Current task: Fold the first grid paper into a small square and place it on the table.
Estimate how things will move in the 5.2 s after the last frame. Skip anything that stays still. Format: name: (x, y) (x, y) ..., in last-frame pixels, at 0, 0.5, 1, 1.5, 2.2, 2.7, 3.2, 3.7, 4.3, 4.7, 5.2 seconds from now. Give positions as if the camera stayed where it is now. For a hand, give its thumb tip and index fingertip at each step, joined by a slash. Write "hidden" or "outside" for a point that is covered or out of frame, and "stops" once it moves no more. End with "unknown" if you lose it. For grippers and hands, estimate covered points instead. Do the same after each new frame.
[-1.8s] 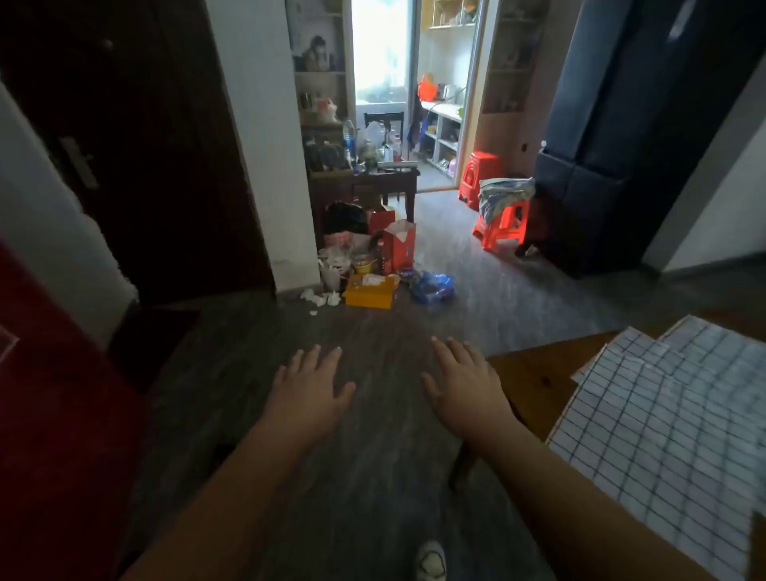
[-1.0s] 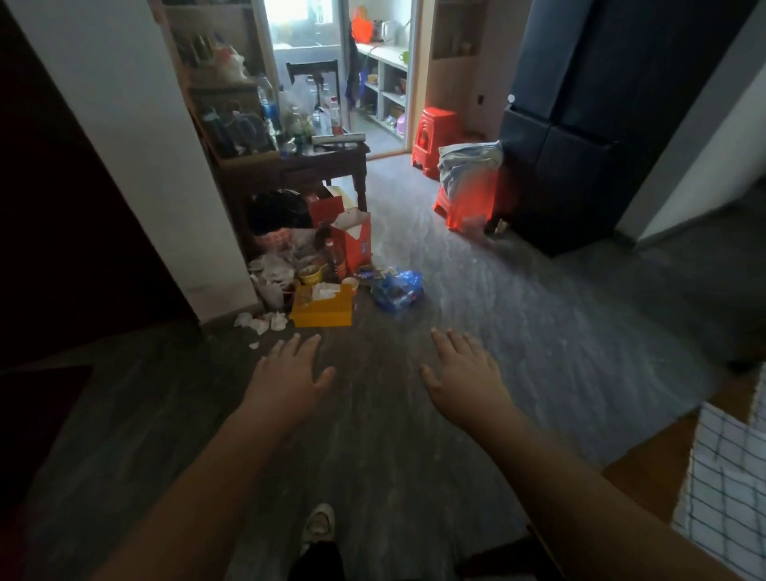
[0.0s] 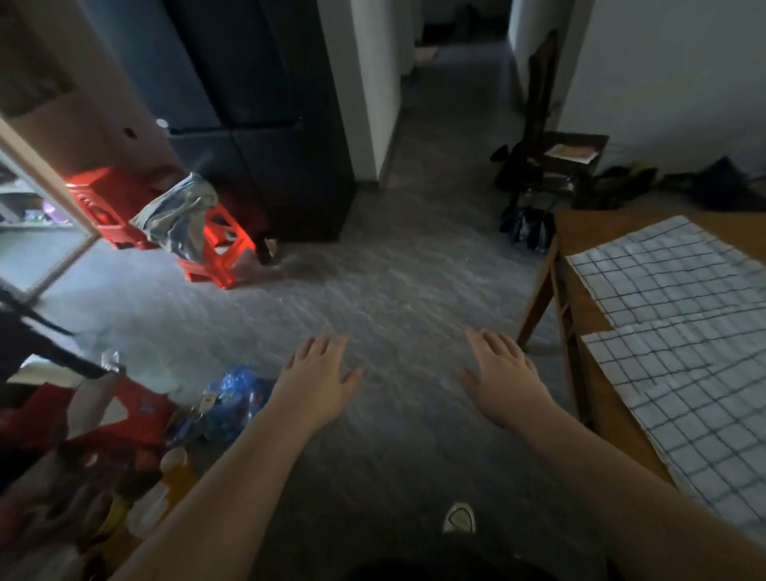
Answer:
white grid-patterned paper sheet: (718, 437) (718, 437) (718, 437) (718, 437) outside outside outside outside (706, 403) (709, 397) (735, 426)
left hand: (359, 363)/(341, 327) (448, 249)/(446, 226) (531, 243)/(554, 225) (671, 320)/(712, 313) (710, 377)/(740, 389) (652, 370)/(685, 382) (643, 373)/(675, 387) (637, 357)/(641, 357) (605, 313)/(604, 316) (615, 303)/(623, 306) outside
right hand: (460, 363)/(474, 323) (512, 277)/(536, 252) (576, 291)/(622, 290) (690, 410)/(742, 432) (698, 448)/(737, 463) (731, 471)/outside (688, 490)/(724, 496) (663, 504)/(670, 500) (632, 451)/(639, 445) (670, 457)/(674, 445) outside

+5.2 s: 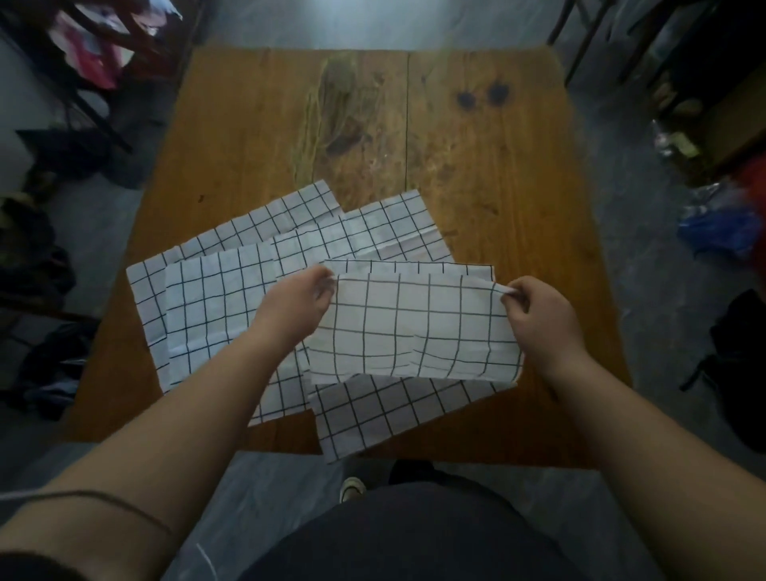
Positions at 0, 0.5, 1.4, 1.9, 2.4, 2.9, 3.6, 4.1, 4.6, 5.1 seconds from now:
white grid-patterned paper sheet: (414, 326) (411, 309) (400, 314) (387, 317) (390, 316) stops
left hand: (332, 283)/(331, 275) (335, 272)/(331, 241) (323, 345)/(315, 359) (319, 356)/(321, 336) (374, 405)/(375, 363) (324, 395)/(320, 352) (348, 401)/(356, 361) (331, 387)/(337, 357) (393, 362)/(400, 324) (389, 354)/(400, 303)
right hand: (506, 293)/(502, 296) (483, 270)/(484, 266) (451, 394)/(446, 380) (422, 404)/(420, 367) (388, 407)/(395, 368) (450, 407)/(464, 371) (425, 403)/(432, 367) (465, 383)/(469, 363) (481, 370)/(497, 364) (481, 362)/(483, 358)

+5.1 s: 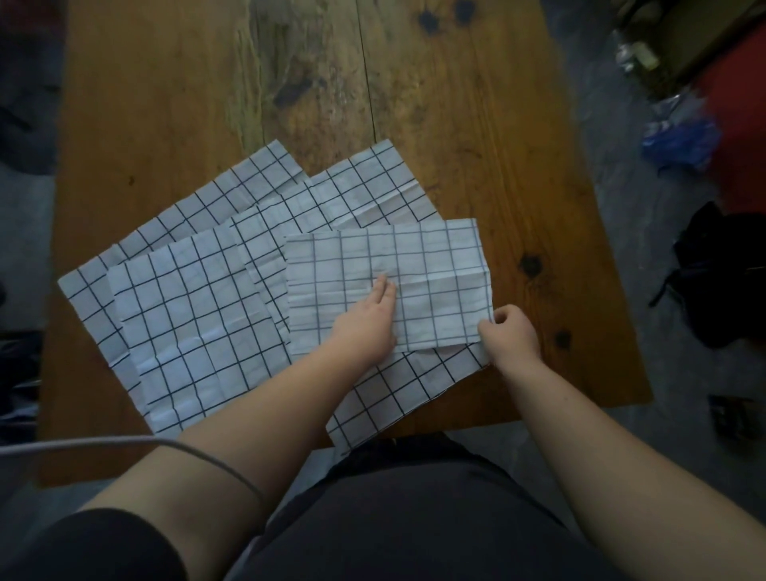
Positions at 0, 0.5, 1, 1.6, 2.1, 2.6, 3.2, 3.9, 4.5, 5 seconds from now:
white grid-patterned paper sheet: (389, 287) (386, 293) (381, 299) (325, 302) (334, 306) (332, 304) (364, 366) (397, 368) (377, 354) (380, 352)
left hand: (387, 330)/(391, 273) (388, 342)/(383, 277) (382, 339)/(384, 289) (316, 288)/(322, 286) (295, 323)/(288, 305) (335, 359)/(347, 323) (372, 301)/(391, 272) (360, 314)/(356, 317) (358, 333)/(361, 294) (349, 344)/(345, 300)
right hand: (486, 323)/(487, 318) (491, 319)/(486, 322) (451, 317)/(453, 321) (335, 341)/(329, 321) (388, 348)/(395, 330) (371, 333)/(379, 334) (410, 344)/(401, 331) (443, 314)/(440, 316) (391, 338)/(387, 297) (413, 336)/(418, 296)

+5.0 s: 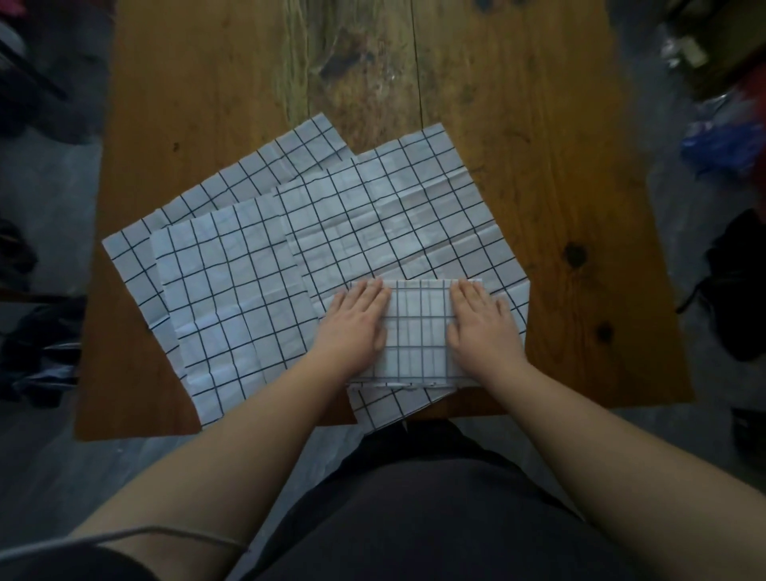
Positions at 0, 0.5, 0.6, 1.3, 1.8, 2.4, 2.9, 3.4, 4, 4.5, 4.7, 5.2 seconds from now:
white grid-patterned paper sheet: (416, 333) (416, 333) (416, 332) (408, 333) (408, 334) (407, 335) (409, 333) (371, 343) (373, 344) (377, 363) (378, 365) (405, 365)
left hand: (386, 322)/(384, 279) (415, 325)/(409, 275) (410, 325)/(407, 277) (398, 346)/(403, 294) (397, 359)/(403, 301) (397, 360)/(403, 301) (397, 362)/(401, 301) (342, 362)/(341, 316) (374, 313)/(384, 281) (374, 298)/(377, 288) (375, 304)/(370, 293) (360, 327)/(355, 326)
right hand: (452, 318)/(458, 279) (418, 319)/(420, 274) (423, 320)/(421, 276) (467, 329)/(477, 314) (456, 327)/(471, 320) (457, 323)/(470, 317) (453, 331)/(454, 322) (400, 334)/(387, 326) (404, 356)/(416, 340) (412, 358)/(411, 345) (415, 359)/(415, 342) (425, 325)/(426, 324)

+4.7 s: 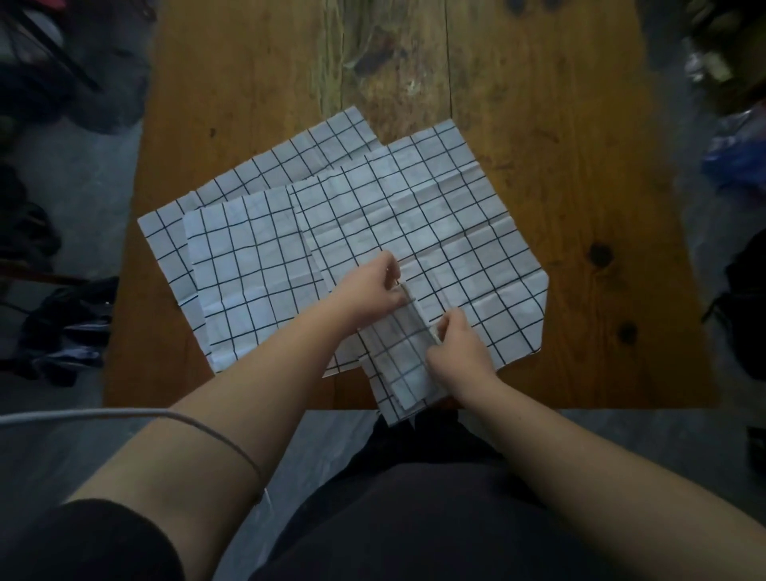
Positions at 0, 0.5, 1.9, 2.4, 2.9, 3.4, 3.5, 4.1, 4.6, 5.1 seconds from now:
white grid-patterned paper sheet: (401, 351) (428, 352) (435, 347) (439, 348) (437, 347) (435, 349) (436, 349) (442, 355) (445, 351) (458, 336)
left hand: (402, 292)/(397, 280) (386, 313)/(380, 311) (423, 362)/(427, 305) (396, 352)/(410, 309) (415, 351)/(437, 308) (394, 359)/(400, 311) (398, 360)/(406, 309) (413, 370)/(435, 314) (434, 373)/(442, 311) (438, 327)/(452, 295)
right hand: (438, 348)/(438, 330) (450, 314)/(450, 313) (447, 349)/(451, 306) (475, 357)/(478, 315) (444, 353)/(447, 309) (474, 355)/(480, 317) (476, 345)/(480, 315) (478, 342)/(483, 341) (470, 350)/(469, 338) (482, 342)/(474, 323)

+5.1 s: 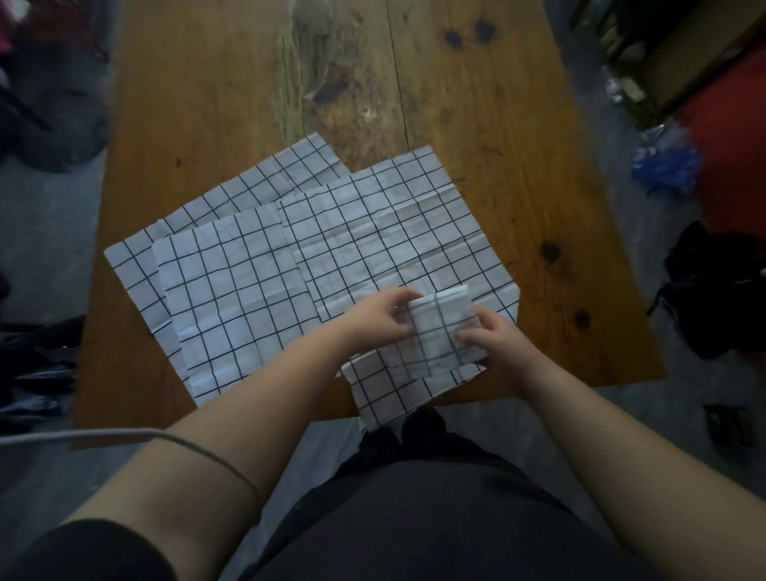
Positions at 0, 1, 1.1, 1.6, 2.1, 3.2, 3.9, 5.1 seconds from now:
white grid-patterned paper sheet: (431, 333) (499, 354) (530, 353) (666, 355) (689, 352) (682, 356) (643, 503) outside
left hand: (411, 327)/(422, 297) (499, 326)/(502, 300) (527, 326)/(527, 301) (639, 328)/(640, 325) (646, 333)/(645, 328) (673, 282)/(673, 292) (608, 435)/(615, 446) outside
right hand: (453, 336)/(444, 320) (506, 323)/(497, 319) (537, 326)/(529, 325) (671, 319)/(673, 325) (685, 300)/(685, 308) (699, 313)/(696, 324) (618, 454)/(617, 474) outside

